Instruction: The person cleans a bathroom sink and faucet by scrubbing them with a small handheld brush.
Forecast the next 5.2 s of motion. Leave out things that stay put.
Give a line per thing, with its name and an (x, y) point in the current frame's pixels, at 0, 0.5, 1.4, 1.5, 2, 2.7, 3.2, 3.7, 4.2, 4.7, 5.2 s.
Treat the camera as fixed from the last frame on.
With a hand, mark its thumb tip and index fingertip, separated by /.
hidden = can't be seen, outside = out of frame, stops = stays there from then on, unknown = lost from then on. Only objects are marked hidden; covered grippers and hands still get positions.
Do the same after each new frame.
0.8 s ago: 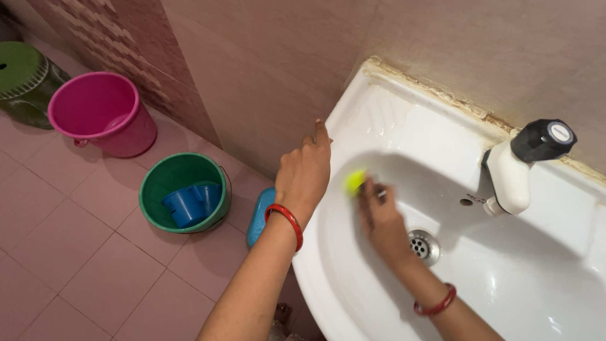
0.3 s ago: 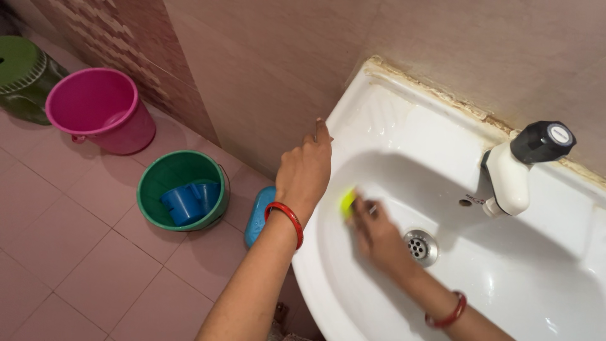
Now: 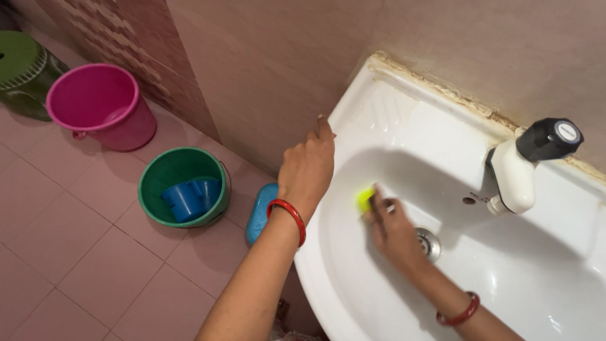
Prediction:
black scrub brush with yellow bristles: (370, 202) (379, 214) (387, 211) (360, 230) (371, 209) (342, 238) (342, 230) (341, 228) (350, 245) (355, 252) (349, 228)
left hand: (325, 142)/(318, 115) (330, 139)/(320, 118) (330, 138)/(321, 117) (330, 134)/(319, 115) (331, 137)/(321, 117) stops
right hand: (369, 216)/(375, 186) (377, 232)/(383, 193) (387, 232)/(392, 208) (377, 248)/(374, 227) (372, 228)/(376, 215) (350, 254)/(350, 228) (352, 250)/(354, 223) (346, 252)/(348, 234) (362, 267)/(365, 237) (365, 269)/(371, 263) (354, 248)/(359, 222)

